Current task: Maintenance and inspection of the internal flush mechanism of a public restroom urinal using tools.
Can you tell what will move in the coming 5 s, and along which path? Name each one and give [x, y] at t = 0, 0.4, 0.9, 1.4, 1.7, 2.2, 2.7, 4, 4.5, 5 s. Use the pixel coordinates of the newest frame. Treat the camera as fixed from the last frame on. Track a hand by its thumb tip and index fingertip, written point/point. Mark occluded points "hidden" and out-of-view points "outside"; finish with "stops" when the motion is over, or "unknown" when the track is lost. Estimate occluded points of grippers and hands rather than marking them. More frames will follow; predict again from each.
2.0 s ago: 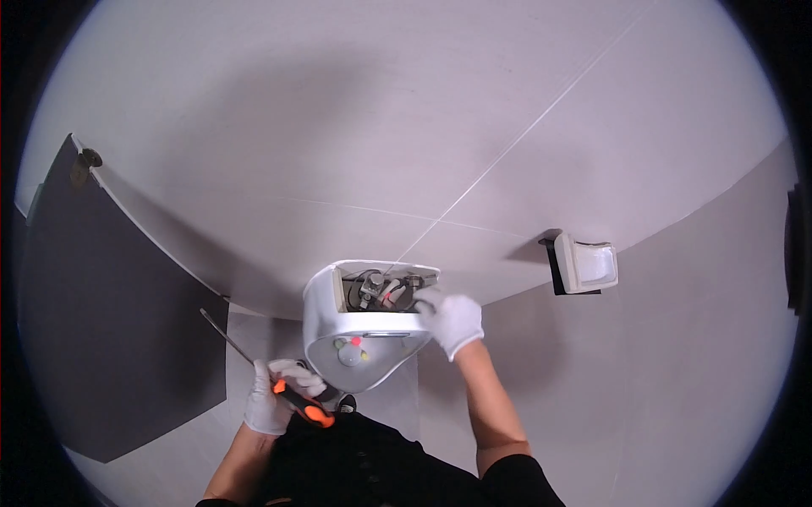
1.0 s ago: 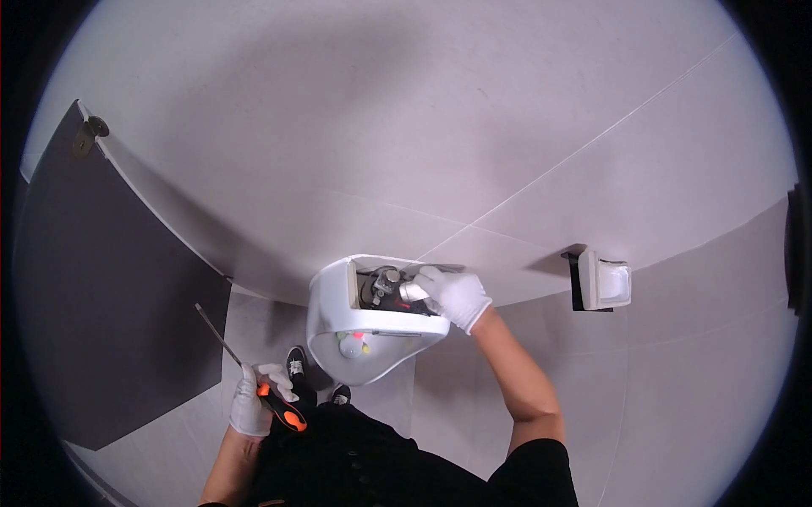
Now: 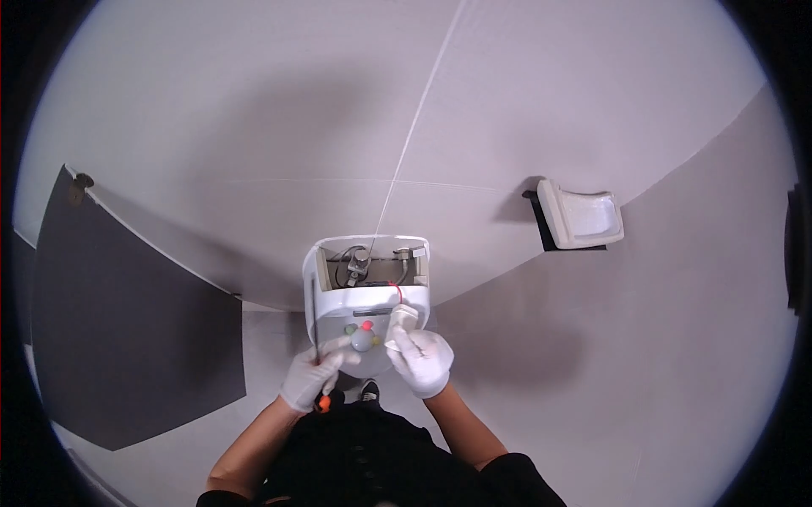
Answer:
orange and black screwdriver: [318, 361] [346, 339] [339, 330] [307, 290] [309, 296] [298, 301] [308, 300] [325, 290] [340, 314] [321, 286]
white battery box with red wire: [401, 326] [378, 323] [362, 322] [334, 298] [330, 295] [323, 303] [328, 301] [332, 299] [335, 286] [332, 286]
left hand: [337, 356]/[349, 354] [358, 332]/[373, 331] [355, 327]/[363, 324] [326, 299]/[334, 303] [333, 307]/[328, 297] [327, 306]/[317, 303] [330, 306]/[322, 302] [336, 290]/[332, 299] [349, 296]/[342, 293] [327, 281]/[327, 287]
right hand: [396, 350]/[394, 332] [380, 362]/[372, 336] [387, 319]/[378, 331] [347, 321]/[347, 285] [337, 321]/[342, 289] [338, 327]/[339, 298] [344, 323]/[336, 300] [337, 309]/[341, 305] [336, 311]/[336, 303] [332, 306]/[336, 299]

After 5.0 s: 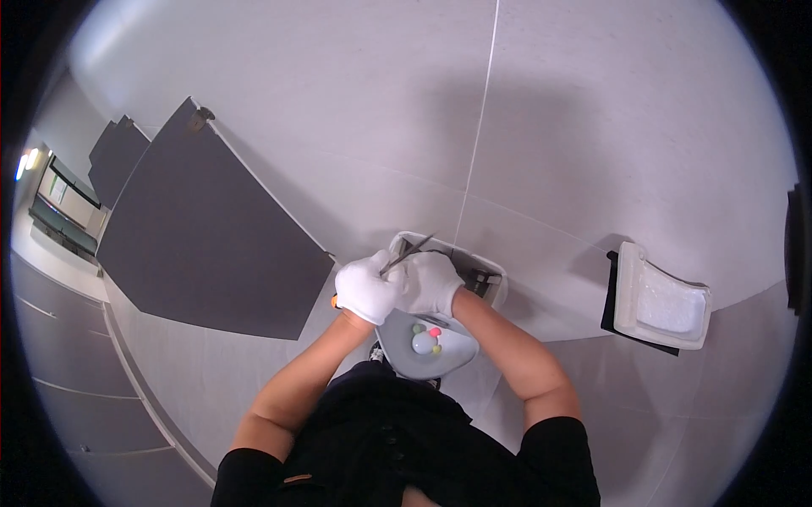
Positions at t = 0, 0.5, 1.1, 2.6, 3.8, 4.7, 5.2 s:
orange and black screwdriver: [383, 271] [391, 306] [388, 281] [363, 279] [359, 281] [362, 283] [367, 287]
left hand: [390, 270]/[389, 275] [410, 295]/[402, 285] [392, 265]/[387, 271] [377, 267]/[385, 283] [365, 261]/[383, 285] [371, 267]/[380, 292] [376, 276]/[388, 287]
right hand: [391, 296]/[400, 291] [395, 303]/[397, 293] [383, 290]/[395, 287] [410, 281]/[405, 272] [410, 286]/[407, 279] [409, 294]/[404, 267] [410, 294]/[409, 272]

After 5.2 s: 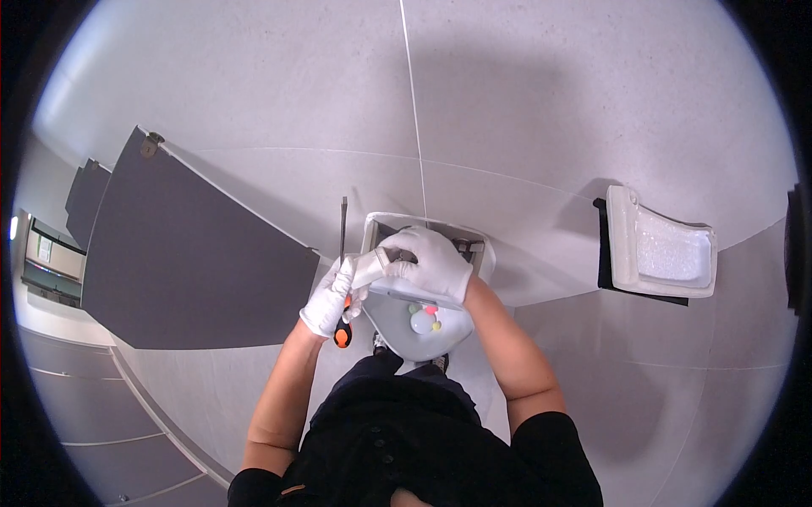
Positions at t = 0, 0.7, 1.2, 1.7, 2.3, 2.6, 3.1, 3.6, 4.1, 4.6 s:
orange and black screwdriver: [343, 279] [339, 278] [339, 275] [331, 280] [343, 280] [342, 285] [340, 289] [350, 285] [322, 295] [295, 326]
white battery box with red wire: [369, 267] [379, 261] [368, 257] [360, 265] [379, 272] [376, 276] [374, 280] [382, 277] [432, 249] [430, 262]
left hand: [349, 265]/[366, 275] [357, 270]/[371, 264] [369, 273]/[365, 258] [360, 286]/[355, 261] [377, 297]/[373, 263] [376, 301]/[371, 268] [373, 305]/[369, 273] [382, 300]/[379, 266] [347, 297]/[347, 274] [313, 321]/[318, 311]
right hand: [389, 278]/[384, 255] [395, 262]/[378, 246] [445, 255]/[441, 235] [509, 291]/[502, 282] [492, 284]/[487, 276] [495, 288]/[489, 279] [476, 289]/[471, 280] [398, 295]/[390, 261] [448, 266]/[444, 243] [448, 262]/[443, 259]

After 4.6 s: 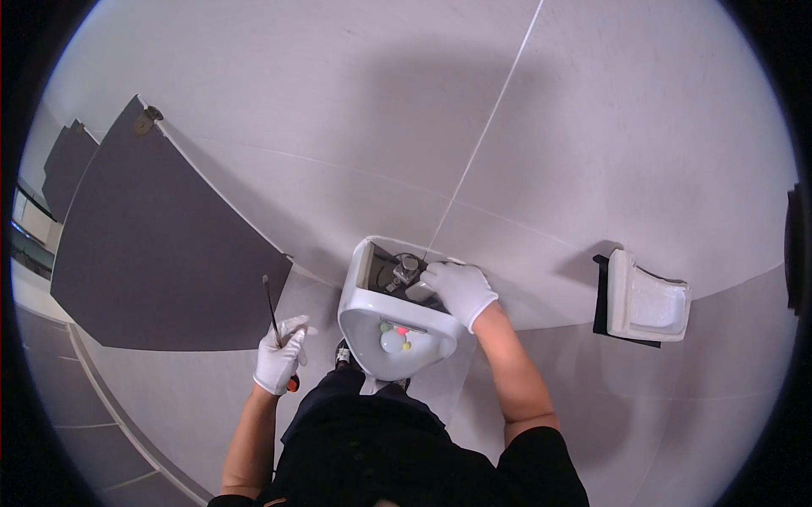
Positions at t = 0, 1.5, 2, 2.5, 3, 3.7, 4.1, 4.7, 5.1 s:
orange and black screwdriver: [279, 341] [313, 350] [322, 358] [332, 365] [331, 366] [339, 361] [317, 361] [291, 366] [301, 351]
white ceramic urinal lid: [647, 300] [647, 300] [647, 300] [647, 300] [647, 300] [647, 300] [646, 299] [655, 316] [606, 382]
left hand: [299, 337]/[305, 327] [313, 338]/[348, 348] [291, 338]/[343, 356] [304, 346]/[350, 367] [299, 347]/[346, 369] [314, 341]/[354, 366] [294, 340]/[338, 367] [263, 344]/[308, 366] [317, 345]/[344, 335]
right hand: [438, 291]/[434, 288] [430, 362]/[428, 354] [396, 399]/[392, 381] [378, 414]/[371, 384] [390, 407]/[383, 386] [592, 325]/[632, 310] [594, 306]/[625, 291] [610, 346]/[640, 328] [584, 446]/[622, 419]

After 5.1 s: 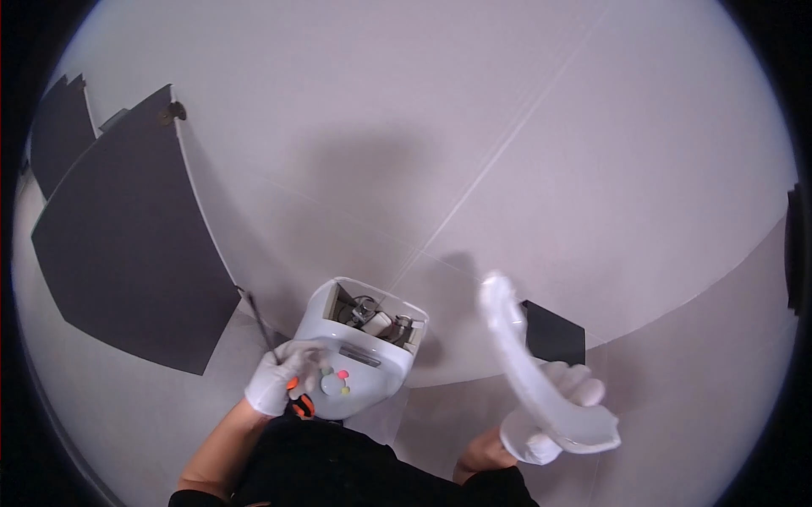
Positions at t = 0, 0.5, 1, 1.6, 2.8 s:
orange and black screwdriver: [279, 364] [308, 352] [309, 313] stops
white ceramic urinal lid: [538, 380] [384, 345] [383, 323] [380, 315] [378, 317]
left hand: [297, 358]/[316, 355] [325, 346]/[335, 327] [336, 313]/[332, 295] [337, 311]/[329, 305] [337, 313]/[321, 310]
right hand: [530, 413]/[555, 402] [405, 378]/[423, 327] [401, 347]/[419, 332] [406, 336]/[417, 327] [406, 338]/[425, 332]

